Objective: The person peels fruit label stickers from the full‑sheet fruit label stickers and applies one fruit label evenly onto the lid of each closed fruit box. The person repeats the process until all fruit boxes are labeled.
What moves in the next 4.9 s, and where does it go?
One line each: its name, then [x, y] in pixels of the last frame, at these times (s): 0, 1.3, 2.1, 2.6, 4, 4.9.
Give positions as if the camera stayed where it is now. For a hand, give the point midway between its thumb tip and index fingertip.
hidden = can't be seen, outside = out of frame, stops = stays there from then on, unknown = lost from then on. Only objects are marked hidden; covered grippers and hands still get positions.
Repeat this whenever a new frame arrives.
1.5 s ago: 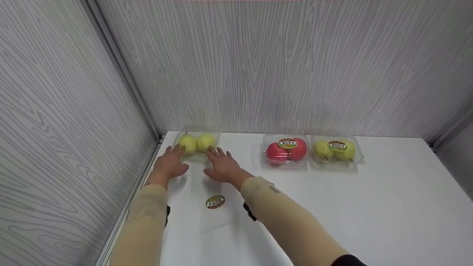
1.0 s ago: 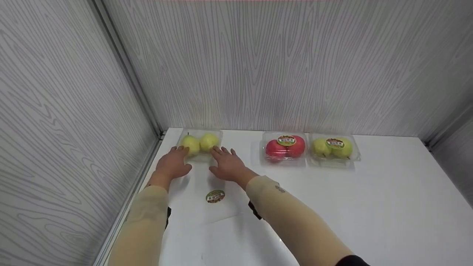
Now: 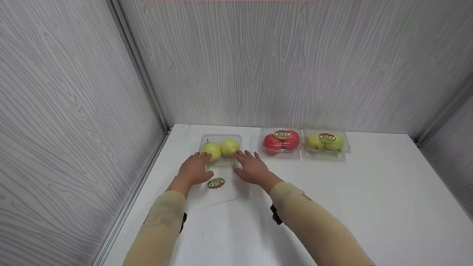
clear box of yellow pears: [221, 150] [235, 160] [240, 165] [241, 166] [268, 175] [281, 180]
left hand: [208, 159] [226, 171] [224, 168] [225, 169] [250, 177] [264, 184]
right hand: [231, 157] [249, 168] [256, 165] [257, 166] [285, 177] [301, 183]

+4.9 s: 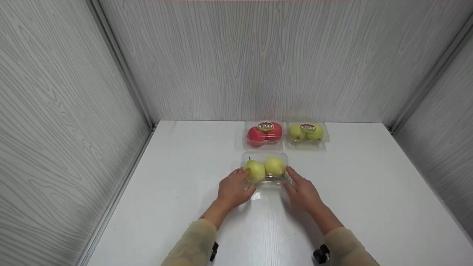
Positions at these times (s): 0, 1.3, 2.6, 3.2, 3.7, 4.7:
oval fruit label sticker: [204, 174] [204, 174] [213, 172] [212, 169] [210, 165] [207, 176]
white sticker backing sheet: [215, 184] [215, 184] [222, 188] [220, 188] [221, 188] [224, 190]
left hand: [248, 173] [206, 179] [212, 173] [214, 169] [213, 170] [208, 170]
right hand: [283, 171] [253, 194] [247, 200] [247, 200] [247, 200] [244, 202]

